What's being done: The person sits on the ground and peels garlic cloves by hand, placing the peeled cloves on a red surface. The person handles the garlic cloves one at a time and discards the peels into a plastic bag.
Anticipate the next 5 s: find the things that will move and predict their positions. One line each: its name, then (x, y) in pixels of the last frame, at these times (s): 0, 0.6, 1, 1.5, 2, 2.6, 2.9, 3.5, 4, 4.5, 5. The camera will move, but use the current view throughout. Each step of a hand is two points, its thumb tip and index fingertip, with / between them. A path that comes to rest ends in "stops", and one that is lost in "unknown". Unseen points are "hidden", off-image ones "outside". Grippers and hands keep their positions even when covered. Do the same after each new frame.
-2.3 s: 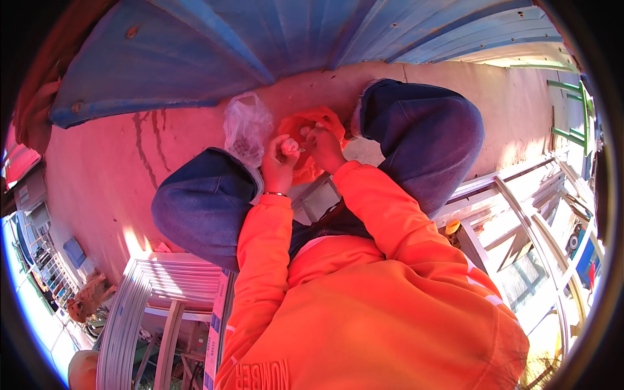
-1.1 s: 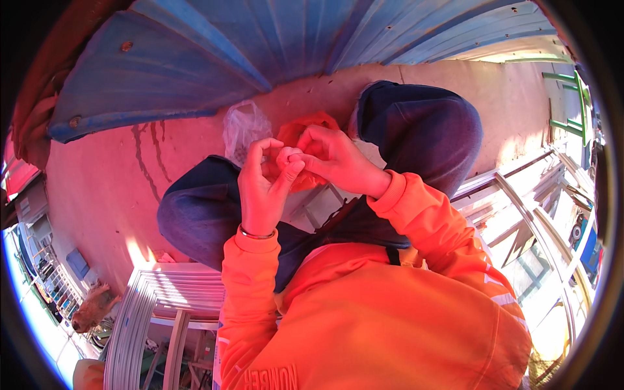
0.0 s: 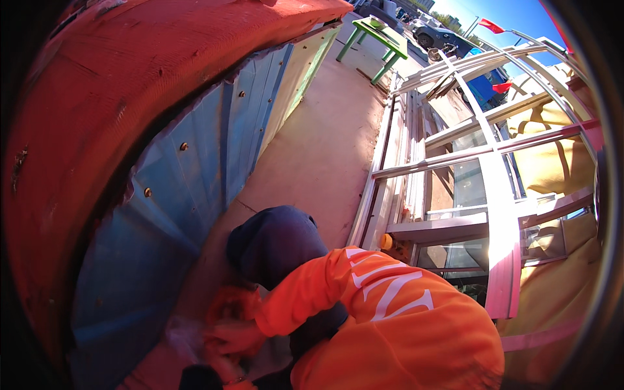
garlic bulb: (204, 338) (221, 338) (220, 340) (212, 346) (211, 349) (212, 346) (211, 348) (212, 347) (208, 354) (204, 356) (205, 350)
left hand: (207, 340)/(216, 341) (215, 338)/(225, 335) (209, 340)/(222, 338) (200, 344)/(213, 345) (194, 344)/(213, 346) (196, 342)/(214, 345) (198, 343)/(210, 344) (202, 344)/(215, 350) (185, 347)/(203, 356) (182, 350)/(198, 357) (184, 345)/(200, 352)
right hand: (217, 351)/(212, 342) (225, 344)/(219, 336) (225, 344)/(220, 338) (212, 348)/(211, 342) (210, 346)/(210, 345) (214, 352)/(210, 342) (214, 354)/(209, 343) (211, 344)/(211, 343) (195, 332)/(205, 344) (225, 333)/(223, 335) (231, 324)/(227, 325)

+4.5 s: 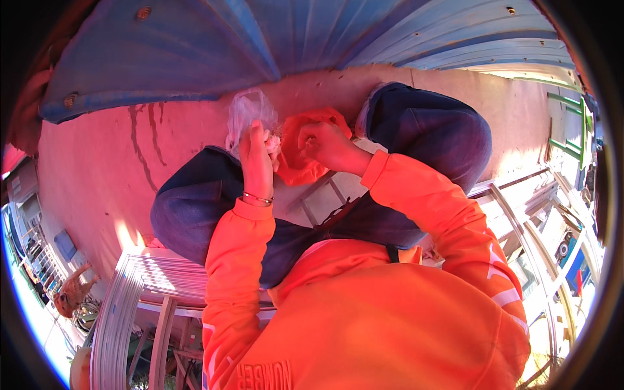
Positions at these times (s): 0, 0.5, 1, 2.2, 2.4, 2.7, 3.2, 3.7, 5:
garlic bulb: (272, 145) (278, 142) (276, 145) (283, 144) (282, 141) (286, 140) (284, 142) (290, 136) (293, 140)
left hand: (257, 120)/(263, 141) (263, 118)/(270, 139) (263, 119)/(270, 139) (265, 119)/(277, 140) (262, 118)/(282, 141) (271, 118)/(289, 138) (267, 116)/(279, 137) (278, 123)/(286, 126) (280, 126)/(286, 131)
right hand: (309, 146)/(304, 146) (305, 144)/(301, 141) (308, 144)/(308, 141) (293, 120)/(296, 121) (281, 137)/(289, 133) (288, 138)/(292, 133) (294, 120)/(294, 133) (293, 124)/(304, 134) (294, 118)/(295, 128)

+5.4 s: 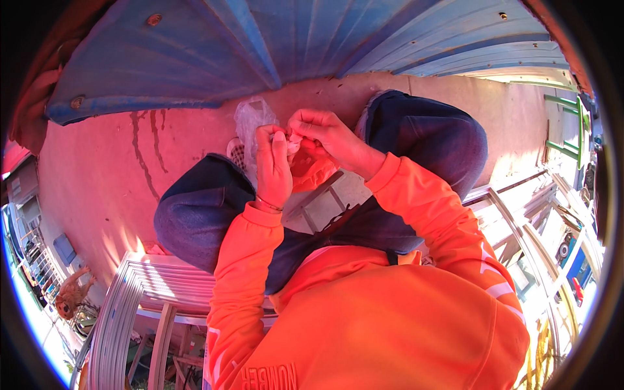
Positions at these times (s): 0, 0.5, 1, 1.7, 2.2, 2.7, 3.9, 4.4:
garlic bulb: (293, 147) (292, 142) (315, 136) (305, 140) (304, 142) hidden hidden hidden
garlic clove: (292, 133) (298, 113) hidden hidden hidden hidden hidden hidden
left hand: (278, 132)/(285, 137) (280, 130)/(285, 133) (307, 124)/(305, 128) (290, 121)/(305, 138) (288, 122)/(305, 134) (295, 126)/(307, 138) (287, 127)/(295, 131) (301, 134)/(304, 142)
right hand: (296, 121)/(295, 134) (301, 111)/(297, 121) unknown

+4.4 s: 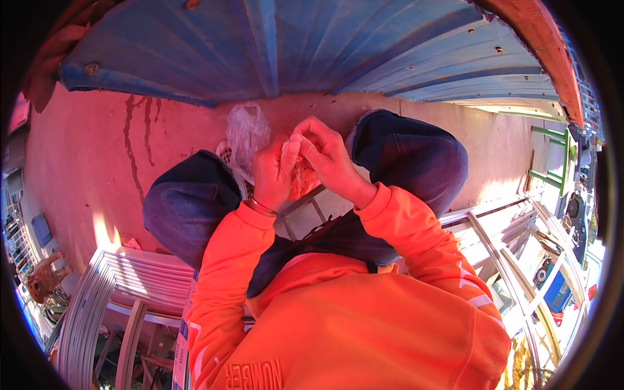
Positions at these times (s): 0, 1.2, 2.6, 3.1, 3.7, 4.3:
garlic clove: (293, 138) (290, 140) (287, 145) (295, 152) (284, 145) (299, 150)
left hand: (296, 141)/(297, 149) (299, 145)/(286, 130) (290, 151)/(288, 137) (299, 160)/(298, 146) (293, 151)/(290, 137) (308, 153)/(308, 150)
right hand: (294, 140)/(295, 141) (304, 132)/(303, 131) (305, 134)/(308, 140) (299, 134)/(304, 144) (311, 122)/(307, 132) unknown

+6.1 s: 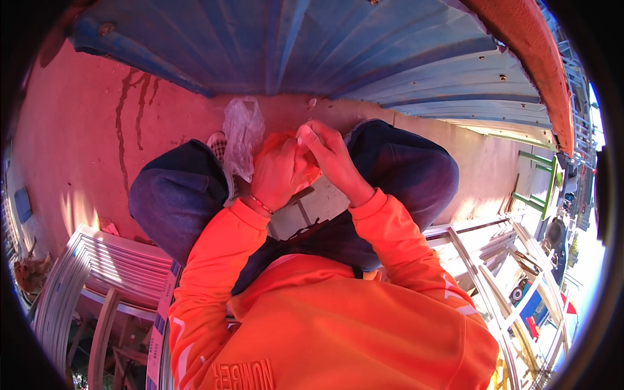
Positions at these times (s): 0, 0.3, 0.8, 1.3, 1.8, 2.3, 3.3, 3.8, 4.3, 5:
garlic bulb: hidden hidden (291, 151) (291, 151) (291, 151) (291, 151) (291, 151) (287, 158) (275, 133) (282, 168)
garlic clove: (303, 134) (305, 138) (323, 127) (360, 28) hidden hidden hidden hidden hidden hidden
left hand: (301, 151)/(300, 136) (299, 153)/(297, 143) (277, 157)/(272, 160) (281, 153)/(276, 153) (296, 151)/(294, 151) (273, 157)/(273, 158) (295, 191)/(292, 190) (285, 180)/(283, 181) (275, 139)/(267, 128) (284, 177)/(281, 154)
right hand: (304, 133)/(301, 144) (310, 132)/(305, 140) (328, 120)/(324, 125) (364, 100)/(360, 124) unknown

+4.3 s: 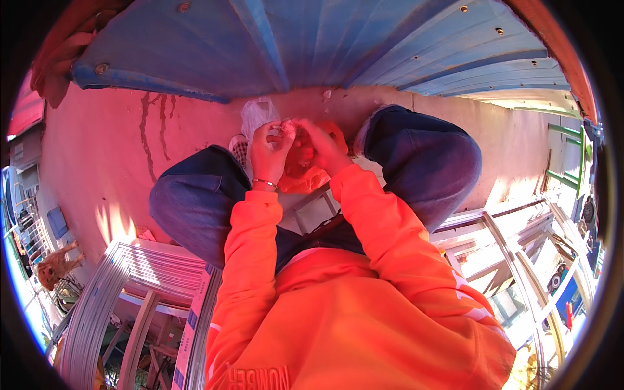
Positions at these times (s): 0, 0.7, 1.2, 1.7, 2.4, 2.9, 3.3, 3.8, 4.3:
garlic bulb: (286, 129) (293, 161) (297, 165) (300, 162) (294, 151) (295, 152) (302, 148) (301, 151) (297, 150)
left hand: (287, 134)/(279, 125) (299, 171)/(292, 149) (307, 171)/(300, 154) (310, 169)/(299, 152) (292, 149)/(293, 140) (288, 147)/(289, 140) (291, 161)/(290, 151) (307, 163)/(299, 142) (298, 159)/(297, 135)
right hand: (299, 122)/(293, 130) (298, 153)/(304, 150) (297, 149)/(303, 157) (318, 131)/(316, 143) (299, 145)/(296, 146) (298, 144)/(292, 150) (304, 144)/(301, 145) (307, 145)/(305, 147) (299, 145)/(304, 145)

